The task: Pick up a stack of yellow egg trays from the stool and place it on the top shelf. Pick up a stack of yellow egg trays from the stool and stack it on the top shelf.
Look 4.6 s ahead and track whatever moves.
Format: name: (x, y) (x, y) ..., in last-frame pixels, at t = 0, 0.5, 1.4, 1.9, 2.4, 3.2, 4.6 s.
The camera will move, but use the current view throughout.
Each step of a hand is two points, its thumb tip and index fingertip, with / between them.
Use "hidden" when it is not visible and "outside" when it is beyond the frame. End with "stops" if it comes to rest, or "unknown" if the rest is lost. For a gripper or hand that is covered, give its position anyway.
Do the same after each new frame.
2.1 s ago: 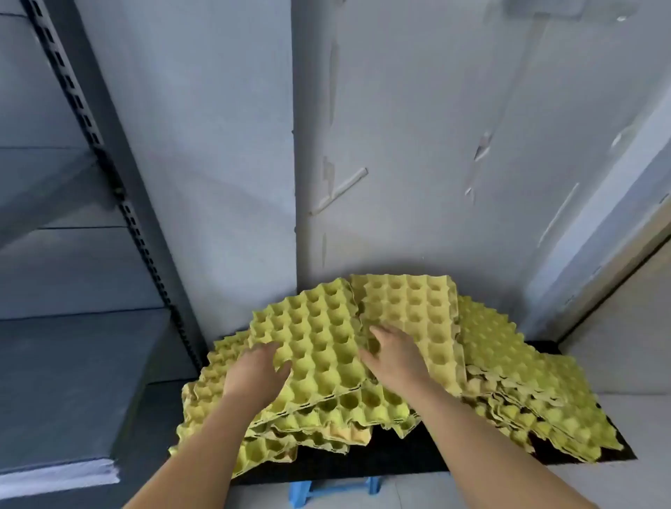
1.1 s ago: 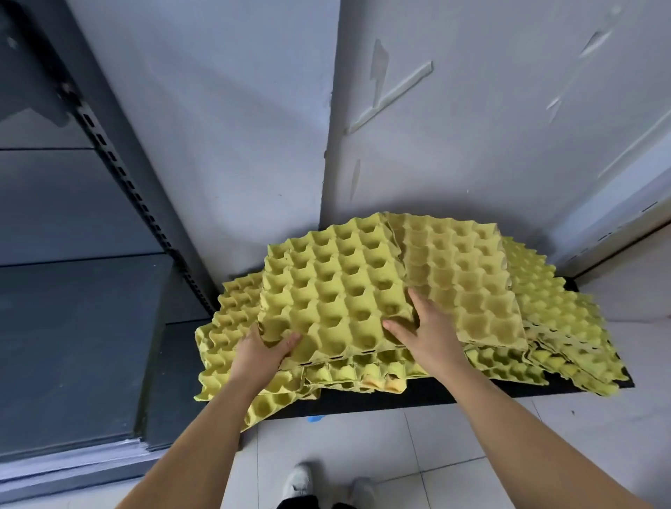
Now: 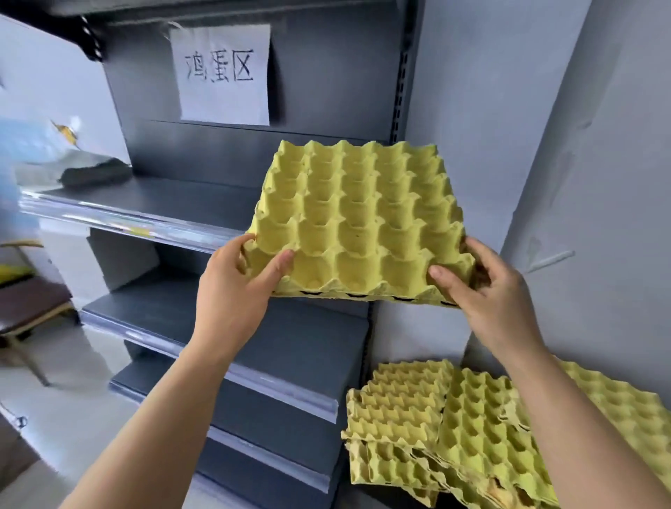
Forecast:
stack of yellow egg trays: (356, 220) (183, 192) (144, 184) (156, 191) (166, 213) stops
stack of pale yellow egg trays: (613, 415) (613, 415) (613, 415) (613, 415) (613, 415) (613, 415) (571, 420)
left hand: (290, 248)/(263, 233) (80, 199)/(82, 226) (64, 169)/(59, 178) (65, 174)/(59, 187) (93, 192)/(110, 190) (358, 368)/(367, 356) (552, 443)/(514, 380)
right hand: (431, 267)/(458, 235) (205, 204)/(235, 194) (128, 179)/(149, 188) (111, 180)/(139, 191) (143, 203)/(165, 197) (410, 419)/(429, 421) (617, 471)/(660, 458)

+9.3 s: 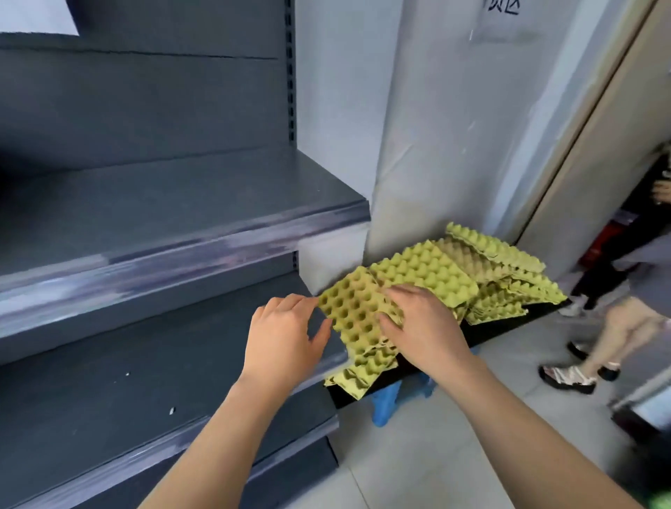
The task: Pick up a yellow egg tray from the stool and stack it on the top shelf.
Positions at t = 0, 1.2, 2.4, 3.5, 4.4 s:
yellow egg tray: (425, 273) (425, 273) (432, 241) (423, 119) (87, 108)
left hand: (325, 327)/(316, 313) (417, 289)/(399, 280) (421, 264)/(398, 255) (413, 137)/(395, 128) (18, 147)/outside
right hand: (377, 310)/(382, 292) (453, 275)/(456, 264) (464, 242)/(468, 230) (451, 131)/(450, 117) (175, 109)/(181, 100)

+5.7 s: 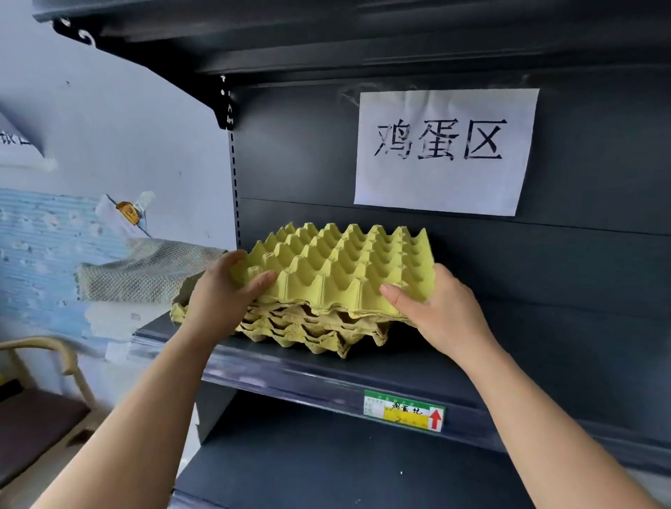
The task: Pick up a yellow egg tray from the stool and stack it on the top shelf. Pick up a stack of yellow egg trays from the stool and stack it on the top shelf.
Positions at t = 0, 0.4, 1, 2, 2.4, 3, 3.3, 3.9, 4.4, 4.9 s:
yellow egg tray: (335, 271) (340, 271) (308, 289) stops
left hand: (275, 272)/(245, 253) (276, 267)/(256, 248) outside/(640, 454) outside outside outside outside outside outside outside
right hand: (380, 287)/(408, 274) (401, 288)/(430, 257) outside outside outside outside outside outside outside outside

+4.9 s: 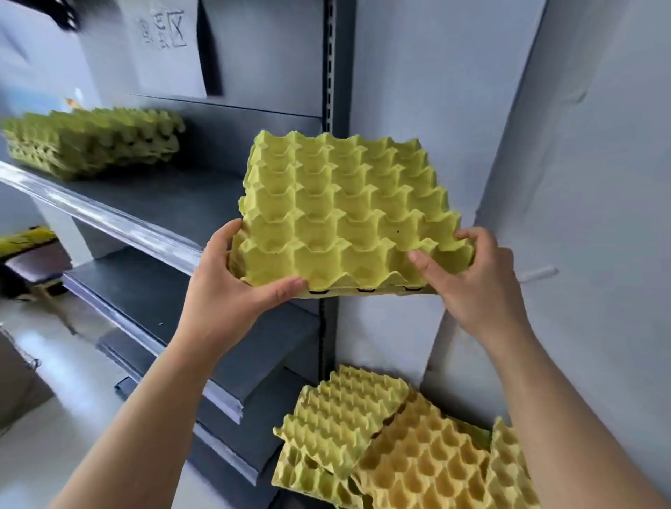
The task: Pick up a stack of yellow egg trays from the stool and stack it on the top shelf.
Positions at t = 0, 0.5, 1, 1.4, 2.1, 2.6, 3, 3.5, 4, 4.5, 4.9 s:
stack of yellow-green egg trays: (348, 212) (159, 173) (26, 109) (24, 94) (50, 97) (51, 101) (39, 97) stops
left hand: (305, 285)/(249, 219) (79, 218)/(35, 185) outside outside outside outside/(1, 94) outside (3, 186)/(32, 180) (121, 355)/(153, 344) (347, 450)/(370, 430) outside/(490, 479)
right hand: (411, 251)/(454, 232) (194, 183)/(248, 162) (26, 114)/(102, 100) (6, 93)/(76, 81) (1, 90)/(63, 82) outside/(54, 86) outside/(21, 81) (24, 188)/(51, 178) (136, 383)/(170, 379) outside outside

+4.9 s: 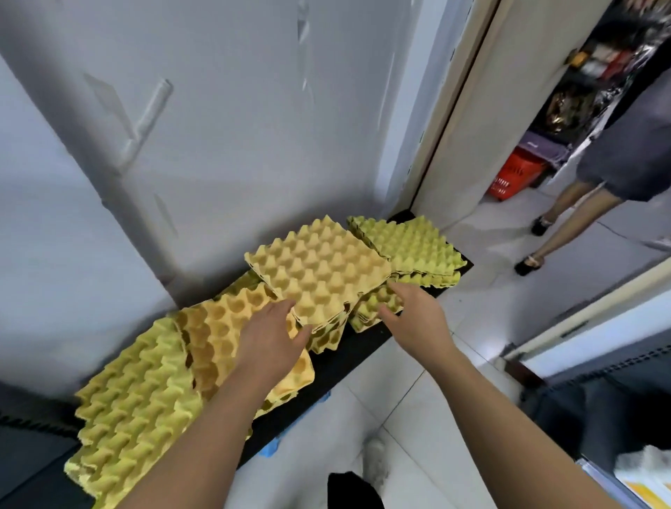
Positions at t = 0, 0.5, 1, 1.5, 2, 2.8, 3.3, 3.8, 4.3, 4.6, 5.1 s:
stack of tan-yellow egg trays: (318, 270) (318, 270) (317, 262) (301, 247) (269, 243) hidden hidden hidden hidden hidden hidden
left hand: (311, 320)/(294, 296) (329, 299)/(292, 281) (323, 299)/(276, 276) (294, 277)/(251, 272) (294, 293)/(229, 301) unknown
right hand: (378, 300)/(390, 278) (372, 265)/(374, 250) (358, 267)/(360, 252) (344, 247)/(351, 227) (346, 243)/(329, 204) unknown

